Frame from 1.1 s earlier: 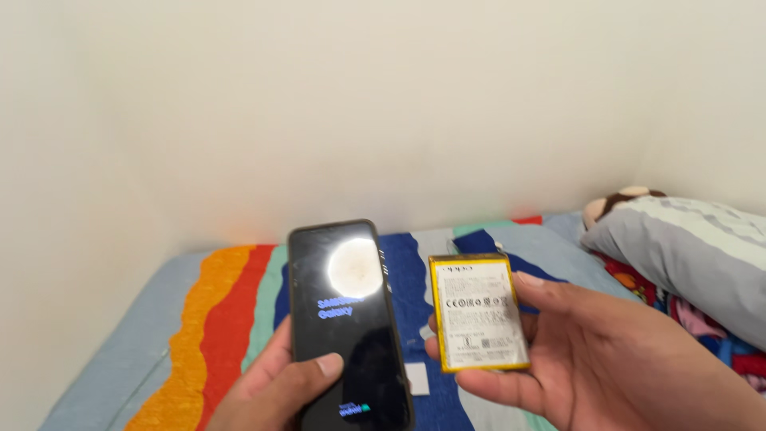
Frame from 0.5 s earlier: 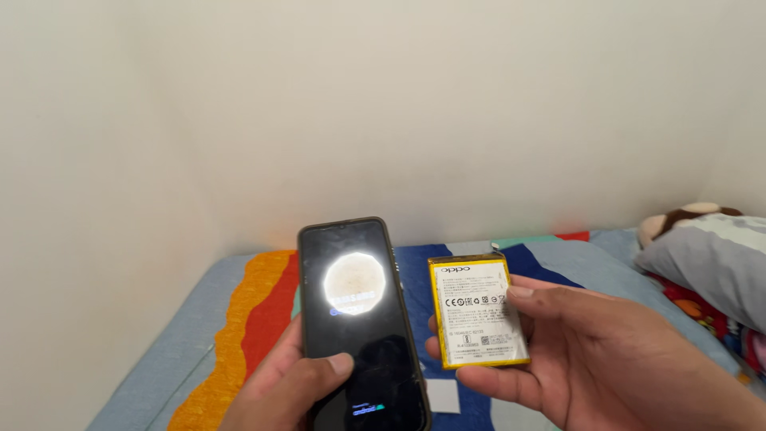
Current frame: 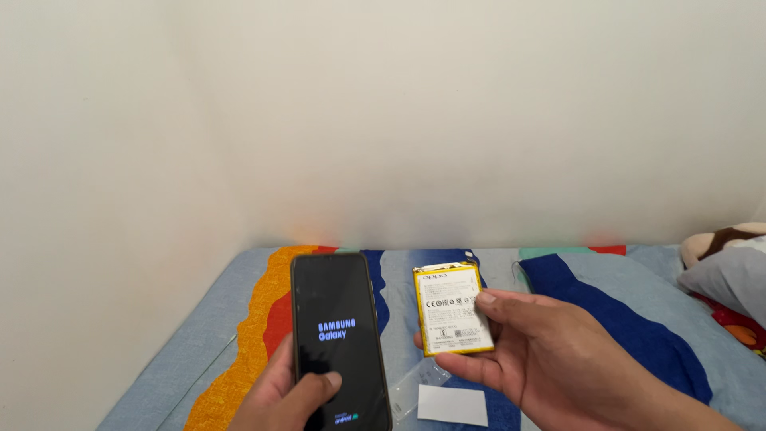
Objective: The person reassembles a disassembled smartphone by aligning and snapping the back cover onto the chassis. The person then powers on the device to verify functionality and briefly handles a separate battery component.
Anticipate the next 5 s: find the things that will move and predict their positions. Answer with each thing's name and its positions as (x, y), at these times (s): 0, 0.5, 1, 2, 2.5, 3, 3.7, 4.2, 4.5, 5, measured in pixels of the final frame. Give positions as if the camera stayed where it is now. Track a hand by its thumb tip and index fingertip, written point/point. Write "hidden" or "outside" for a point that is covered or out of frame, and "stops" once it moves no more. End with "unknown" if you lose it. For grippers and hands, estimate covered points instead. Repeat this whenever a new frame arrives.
black Samsung smartphone: (340, 345) (349, 331) (348, 310) (350, 306) (355, 306) (357, 307) (352, 282) (354, 294) (362, 304) (363, 311)
yellow-edged Oppo battery: (452, 309) (458, 286) (461, 283) (464, 280) (465, 280) (466, 282) (467, 279) (468, 281) (468, 286) (469, 287)
left hand: (333, 374)/(329, 319) (328, 326)/(348, 313) (335, 320)/(342, 283) (334, 325)/(343, 280) (340, 322)/(347, 280) (344, 320)/(350, 278) (328, 304)/(344, 247) (336, 313)/(336, 252) (347, 329)/(346, 281) (349, 339)/(349, 291)
right hand: (489, 292)/(454, 307) (494, 268)/(460, 287) (499, 264)/(461, 282) (501, 260)/(462, 277) (503, 261)/(464, 276) (505, 262)/(466, 278) (503, 259)/(465, 274) (506, 260)/(469, 277) (504, 265)/(470, 282) (507, 268)/(472, 285)

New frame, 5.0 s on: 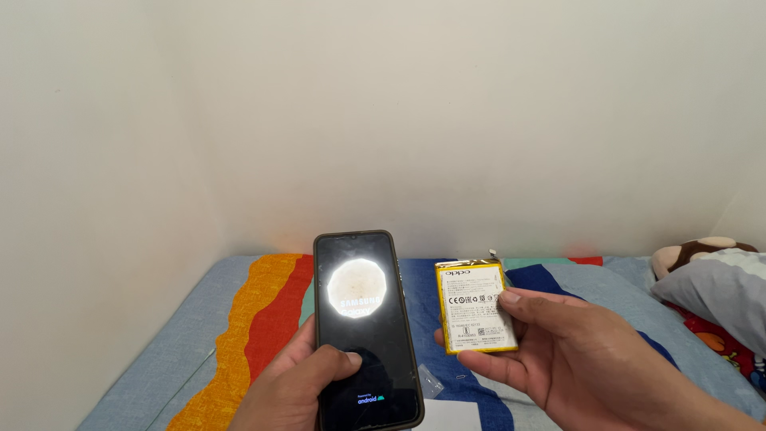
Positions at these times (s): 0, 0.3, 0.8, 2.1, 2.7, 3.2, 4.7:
black Samsung smartphone: (365, 328) (365, 332) (366, 337) (353, 341) (362, 365) (384, 360) (371, 429)
yellow-edged Oppo battery: (476, 306) (477, 308) (476, 309) (461, 306) (589, 316) hidden (453, 412)
left hand: (352, 358)/(351, 306) (349, 357)/(350, 306) (348, 354)/(357, 313) (335, 363)/(340, 313) (349, 385)/(353, 335) (372, 381)/(371, 333) (352, 420)/(357, 418)
right hand: (516, 288)/(479, 303) (515, 289)/(475, 303) (516, 293)/(482, 307) (498, 290)/(467, 306) (594, 309)/(582, 281) (624, 322)/(622, 283) (459, 413)/(466, 387)

